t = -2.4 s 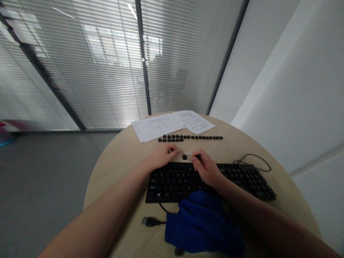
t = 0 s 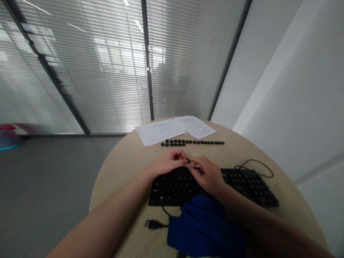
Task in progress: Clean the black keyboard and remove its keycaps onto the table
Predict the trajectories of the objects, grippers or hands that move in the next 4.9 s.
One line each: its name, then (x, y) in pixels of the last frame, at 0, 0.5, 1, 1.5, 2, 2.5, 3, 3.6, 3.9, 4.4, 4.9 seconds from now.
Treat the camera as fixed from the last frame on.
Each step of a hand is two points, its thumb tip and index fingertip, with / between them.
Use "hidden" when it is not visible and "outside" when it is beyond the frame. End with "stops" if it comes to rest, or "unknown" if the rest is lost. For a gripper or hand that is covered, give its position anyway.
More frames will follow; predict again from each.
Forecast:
wire keycap puller with black handle: (197, 166) (195, 165) (203, 154) (196, 144) (195, 144) (194, 143) (220, 152) (207, 155) (206, 158) (204, 160) (201, 161)
black keycap: (188, 161) (188, 163) (196, 154) (189, 147) stops
left hand: (188, 162)/(184, 163) (185, 155)/(182, 164) (180, 162)/(177, 166) (180, 162)/(177, 166) (180, 162)/(178, 164) (180, 162)/(178, 164) (180, 161)/(177, 164) (187, 166)/(183, 169) (185, 166)/(182, 169) (182, 166)/(178, 169) (183, 168)/(177, 170)
right hand: (191, 167)/(190, 162) (190, 167)/(188, 164) (197, 157)/(197, 153) (191, 148)/(190, 146) (190, 148)/(190, 146) (190, 146)/(190, 144) (223, 138)/(214, 146) (205, 155)/(205, 153) (203, 157)/(203, 156) (202, 154)/(201, 161) (196, 161)/(197, 166)

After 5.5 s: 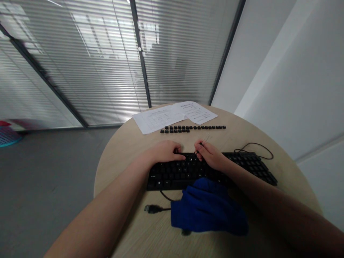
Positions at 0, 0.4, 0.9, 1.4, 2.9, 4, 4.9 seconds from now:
wire keycap puller with black handle: (201, 146) (199, 149) (197, 152) (208, 144) (203, 149) (204, 150) (202, 154)
black keycap: hidden hidden (188, 155) (192, 150) (181, 141) (189, 147) (190, 150)
left hand: (184, 157)/(178, 157) (184, 157)/(178, 156) (184, 157)/(178, 156) (184, 157)/(178, 156) (180, 142)/(177, 143) (188, 149)/(185, 150) (188, 150)/(187, 151)
right hand: (195, 145)/(196, 151) (193, 153)/(193, 155) (190, 157)/(192, 158) (200, 146)/(200, 149) (196, 150)/(196, 151) (203, 151)/(194, 148) (192, 153)/(191, 150)

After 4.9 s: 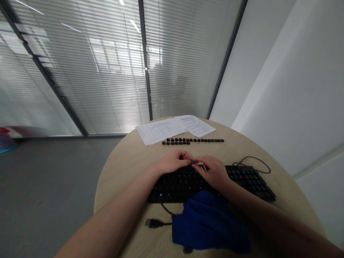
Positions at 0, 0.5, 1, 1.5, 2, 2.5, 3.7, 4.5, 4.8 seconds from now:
wire keycap puller with black handle: (204, 166) (210, 153) (199, 142) (198, 141) (198, 141) (215, 142) (208, 157) (206, 158) (206, 161)
black keycap: (192, 162) (202, 154) (193, 145) stops
left hand: (190, 162)/(190, 163) (180, 160)/(178, 162) (181, 162)/(178, 164) (181, 162)/(178, 164) (180, 163)/(178, 164) (180, 160)/(178, 163) (185, 162)/(180, 166) stops
right hand: (195, 165)/(193, 163) (203, 154)/(203, 152) (194, 145)/(194, 144) (194, 145)/(194, 141) (194, 145)/(194, 143) (214, 130)/(206, 137) (204, 157)/(203, 161) (201, 157)/(202, 163) (200, 164)/(201, 167)

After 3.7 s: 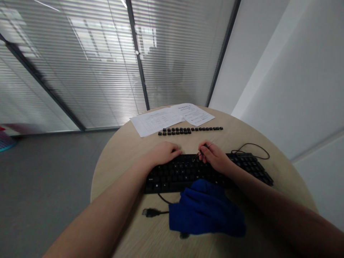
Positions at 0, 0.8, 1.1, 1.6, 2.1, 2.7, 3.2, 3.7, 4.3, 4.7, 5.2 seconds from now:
wire keycap puller with black handle: (205, 147) (203, 147) (202, 151) (201, 153) (203, 152) (210, 146) (202, 157) (199, 161) (199, 159) (205, 154) (207, 155)
black keycap: hidden hidden hidden hidden hidden (195, 152) (190, 150) (187, 151) (185, 149) (186, 147) (192, 150)
left hand: (181, 152)/(176, 157) (181, 152)/(176, 158) (182, 152)/(176, 157) (182, 152)/(176, 157) (181, 151)/(176, 157) (181, 152)/(175, 157) (187, 149)/(183, 152) (186, 151)/(182, 153) (183, 150)/(180, 152) (185, 149)/(182, 149) (190, 153)/(187, 153)
right hand: (200, 147)/(200, 151) (197, 147)/(198, 153) (196, 154)/(197, 157) (195, 157)/(196, 159) (198, 156)/(197, 157) (206, 146)/(204, 150) (197, 159)/(195, 158) (193, 164)/(192, 164) (194, 159)/(193, 159) (199, 154)/(199, 155) (203, 153)/(196, 152)

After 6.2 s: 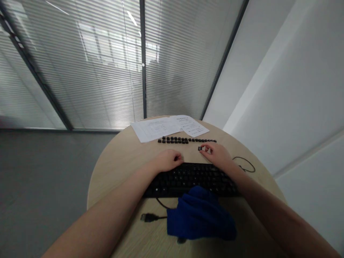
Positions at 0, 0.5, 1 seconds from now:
wire keycap puller with black handle: (207, 150) (198, 144) (195, 141)
black keycap: (200, 148) (192, 145) (190, 143)
right hand: (200, 152)/(200, 148) (193, 147)/(193, 144) (192, 145)/(192, 143)

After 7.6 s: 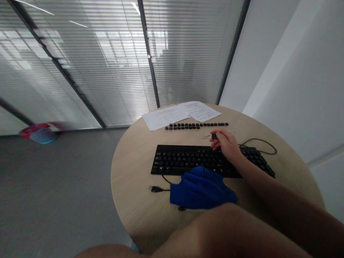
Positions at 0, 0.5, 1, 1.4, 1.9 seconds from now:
wire keycap puller with black handle: (214, 136) (214, 132) (211, 138) (210, 140) (207, 140)
right hand: (215, 132)/(212, 134) (209, 133)/(208, 131) (205, 137)/(206, 142) (203, 142)/(204, 145) (202, 139)/(203, 145)

